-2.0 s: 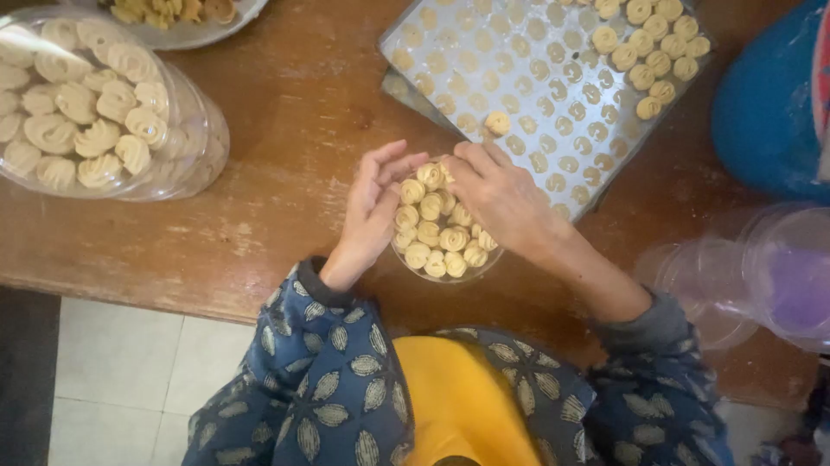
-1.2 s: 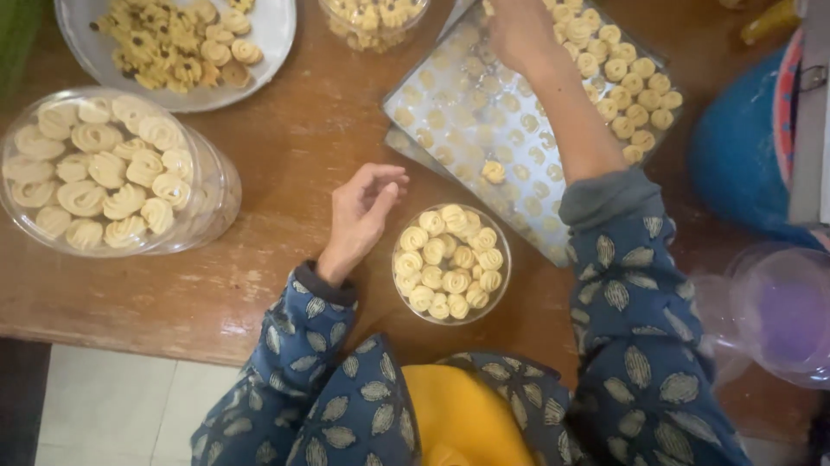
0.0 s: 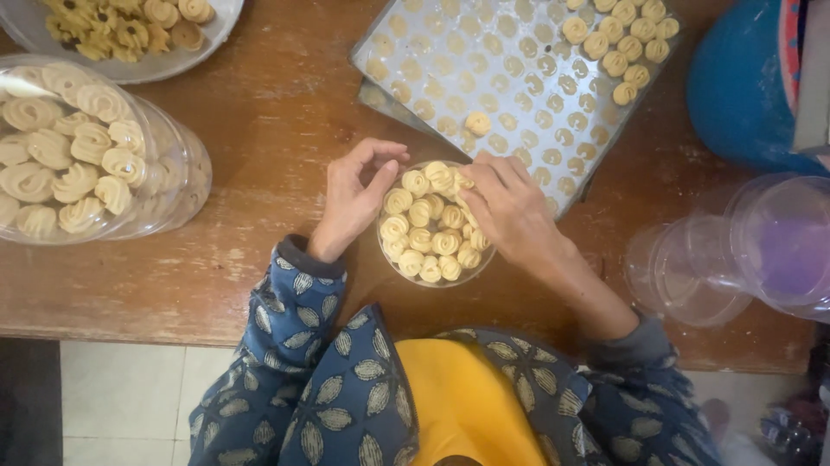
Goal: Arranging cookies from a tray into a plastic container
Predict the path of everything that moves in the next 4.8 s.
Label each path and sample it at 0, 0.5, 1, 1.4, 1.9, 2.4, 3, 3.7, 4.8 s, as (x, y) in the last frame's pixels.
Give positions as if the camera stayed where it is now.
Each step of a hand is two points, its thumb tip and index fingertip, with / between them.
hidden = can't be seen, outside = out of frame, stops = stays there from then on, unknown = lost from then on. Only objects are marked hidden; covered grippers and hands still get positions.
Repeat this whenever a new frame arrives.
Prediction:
round swirl butter cookie: (477, 124) (477, 124) (478, 125) (494, 132) (439, 209) (439, 209) (439, 213) (450, 222) (453, 223)
right hand: (459, 189)/(459, 169) (455, 188)/(456, 171) (483, 129)/(477, 114) (499, 142)/(488, 124) (441, 222)/(441, 209) (440, 216)/(439, 208) (447, 220)/(438, 207) (461, 225)/(453, 220) (454, 227)/(461, 221)

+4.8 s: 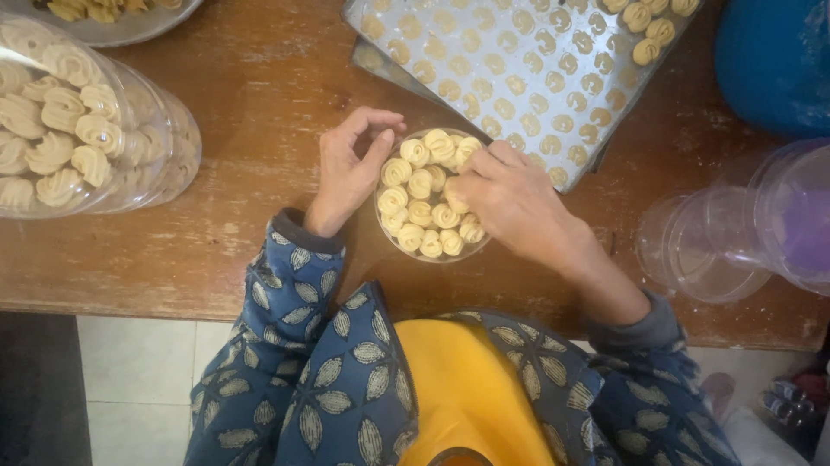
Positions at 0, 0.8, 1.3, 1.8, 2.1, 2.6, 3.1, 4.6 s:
round swirl butter cookie: hidden hidden hidden (569, 70) (447, 177) (439, 174) (446, 176) (446, 176)
right hand: (456, 199)/(463, 193) (573, 100)/(570, 84) (642, 8)/outside (571, 84)/(576, 71) (446, 191)/(450, 177) (437, 181)/(438, 172) (463, 213)/(475, 196) (460, 199)/(458, 205)

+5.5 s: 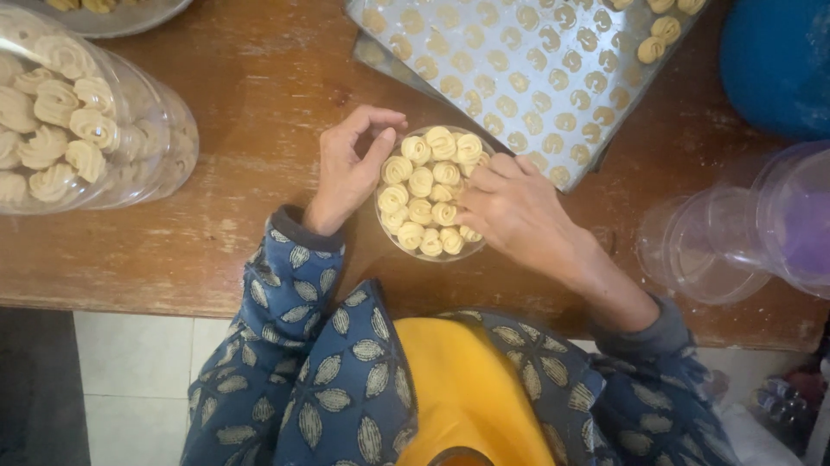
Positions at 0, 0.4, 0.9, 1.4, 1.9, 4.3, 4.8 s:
right hand: (454, 212)/(467, 207) (451, 218)/(468, 216) (441, 194)/(459, 191) (629, 44)/(622, 49) outside unknown

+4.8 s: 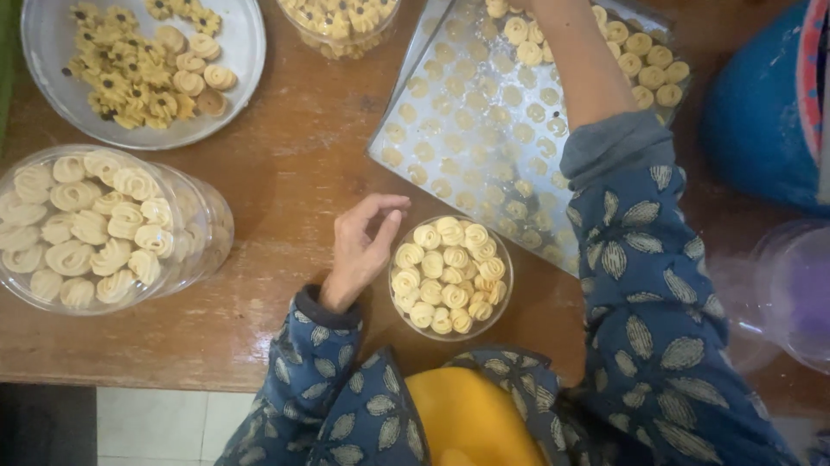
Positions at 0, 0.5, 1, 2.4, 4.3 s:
round swirl butter cookie: hidden (496, 126) (475, 284) stops

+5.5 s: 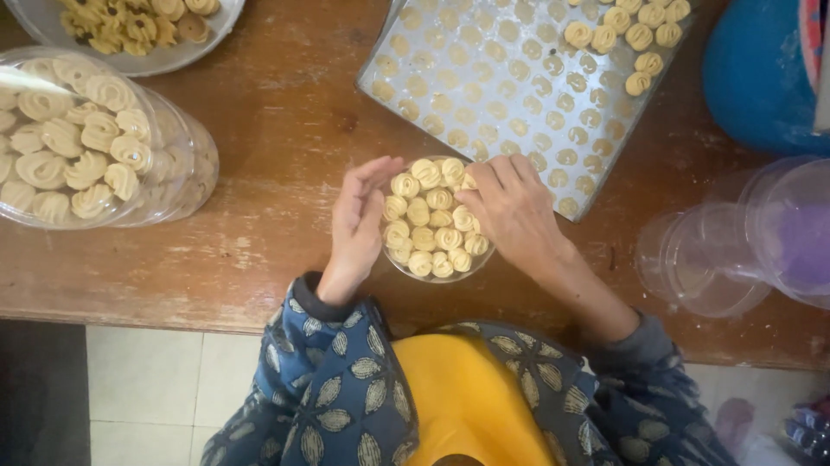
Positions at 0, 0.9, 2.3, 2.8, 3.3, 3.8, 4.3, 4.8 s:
round swirl butter cookie: hidden hidden hidden hidden hidden (469, 166) (447, 174) (443, 176)
left hand: (372, 192)/(387, 156) (364, 213)/(363, 168) (412, 175)/(421, 159) (421, 186)/(433, 165) (426, 194)/(434, 169) (425, 181)/(431, 171) (421, 188)/(429, 170) (420, 189)/(429, 171)
right hand: (454, 194)/(472, 172) (473, 190)/(469, 153) unknown

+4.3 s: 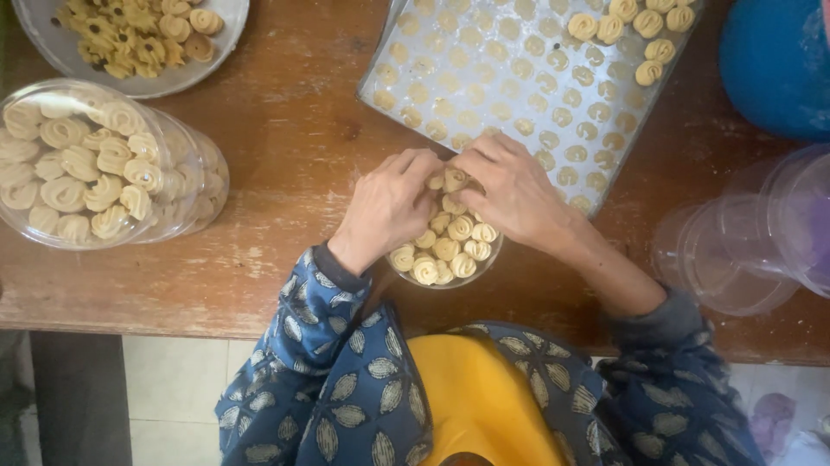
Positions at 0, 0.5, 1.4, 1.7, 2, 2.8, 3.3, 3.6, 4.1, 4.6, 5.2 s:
round swirl butter cookie: hidden hidden hidden hidden hidden (466, 147) (467, 184) (446, 174) (404, 185) (402, 181) (396, 180)
left hand: (430, 194)/(437, 176) (428, 195)/(437, 177) (432, 194)/(443, 167) (407, 180)/(425, 142) (362, 202)/(371, 154) (372, 174)/(382, 150) (373, 154)/(382, 136) (379, 160)/(390, 148) (387, 176)/(396, 150) (386, 182)/(399, 153) (384, 182)/(395, 151)
right hand: (453, 196)/(452, 169) (453, 194)/(454, 175) (479, 202)/(480, 174) (499, 245)/(503, 196) (482, 219)/(479, 170) (477, 154)/(470, 150) (474, 175)/(467, 165) (457, 184)/(448, 170) (407, 200)/(411, 172) (406, 199)/(409, 170) (394, 204)/(396, 191)

